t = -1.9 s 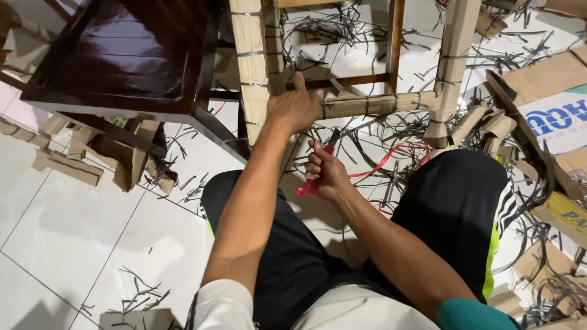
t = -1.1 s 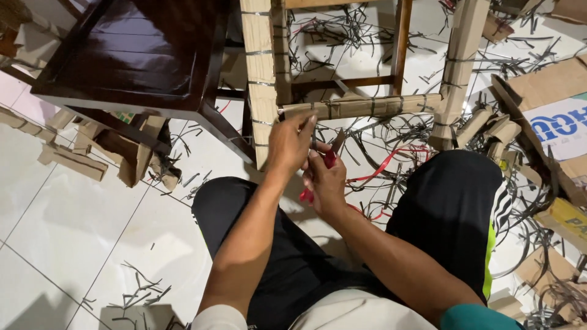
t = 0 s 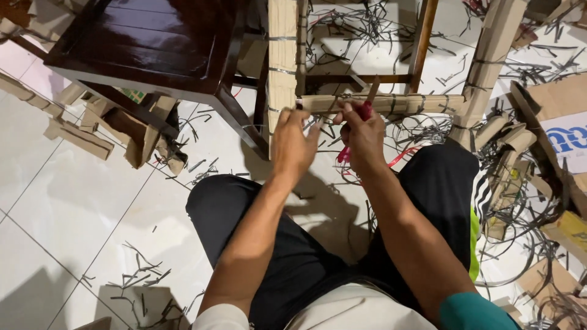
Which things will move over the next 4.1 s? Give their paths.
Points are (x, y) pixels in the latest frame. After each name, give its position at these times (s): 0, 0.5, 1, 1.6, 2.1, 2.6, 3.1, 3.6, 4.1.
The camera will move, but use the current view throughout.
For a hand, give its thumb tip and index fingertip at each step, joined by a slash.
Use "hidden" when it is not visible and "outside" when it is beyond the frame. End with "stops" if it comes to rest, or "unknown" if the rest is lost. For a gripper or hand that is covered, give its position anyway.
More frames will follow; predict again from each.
red-handled knife: (364, 111) (331, 126) (341, 123) (345, 120) (342, 121) (340, 131) (337, 134) stops
left hand: (321, 128)/(313, 120) (321, 121)/(322, 121) (315, 118)/(317, 114) (321, 121)/(313, 97) (310, 110)/(307, 109) (317, 87)/(309, 93) (305, 116)/(307, 115) (316, 104)/(325, 106) (312, 109)/(322, 104)
right hand: (347, 107)/(342, 105) (323, 139)/(313, 116) (322, 128)/(320, 123) (327, 119)/(323, 114) (329, 122)/(328, 128) (331, 130)/(331, 135) (324, 130)/(319, 134) stops

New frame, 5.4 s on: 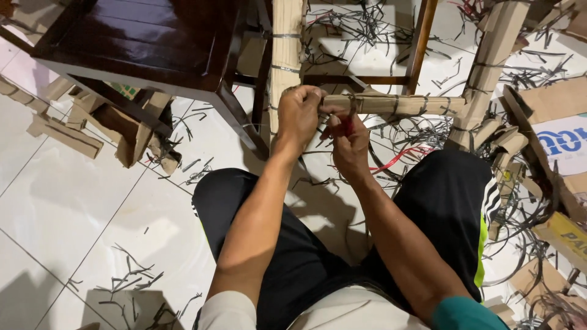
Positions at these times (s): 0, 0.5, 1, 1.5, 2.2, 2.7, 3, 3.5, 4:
red-handled knife: (349, 126) (346, 122) (356, 108) (348, 88) (348, 87) (351, 89) (353, 89) (341, 87) (337, 70)
black tying strip: (322, 110) (326, 104) (330, 99) (326, 98) (326, 98) (327, 100) (327, 99) (325, 101) (323, 108)
left hand: (320, 95)/(332, 98) (334, 87)/(342, 94) (329, 86)/(334, 90) (324, 102)/(329, 99) (318, 99)/(323, 95) (320, 108)/(326, 100) (318, 104)/(312, 84) (320, 103)/(317, 102) (309, 138)/(315, 124)
right hand: (331, 116)/(325, 119) (328, 113)/(323, 116) (336, 101)/(328, 100) (341, 104)/(332, 93) (333, 99)/(338, 77) (331, 97)/(337, 83) (333, 95)/(334, 87) (336, 92)/(336, 94) (333, 83)/(338, 83)

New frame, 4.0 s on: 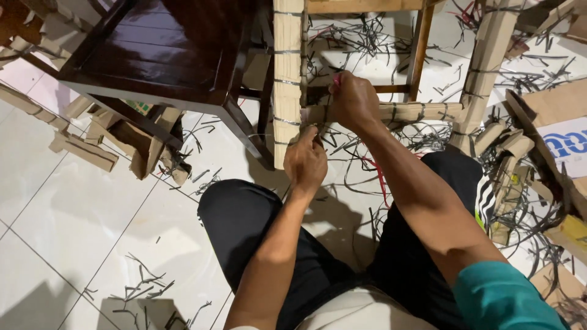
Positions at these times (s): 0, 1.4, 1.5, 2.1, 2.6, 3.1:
red-handled knife: (337, 82) (338, 146) (346, 152) (424, 169) (549, 168) (567, 161)
black tying strip: (325, 117) (329, 125) (326, 137) (386, 159) outside outside
left hand: (311, 145)/(317, 133) (317, 133)/(324, 134) (320, 131)/(323, 130) (355, 126)/(353, 125) (296, 118)/(278, 118) (313, 113)/(284, 115)
right hand: (333, 93)/(338, 94) (330, 144)/(326, 151) (335, 149)/(330, 154) (403, 167)/(401, 165) (549, 150)/(541, 148) (562, 144)/(555, 142)

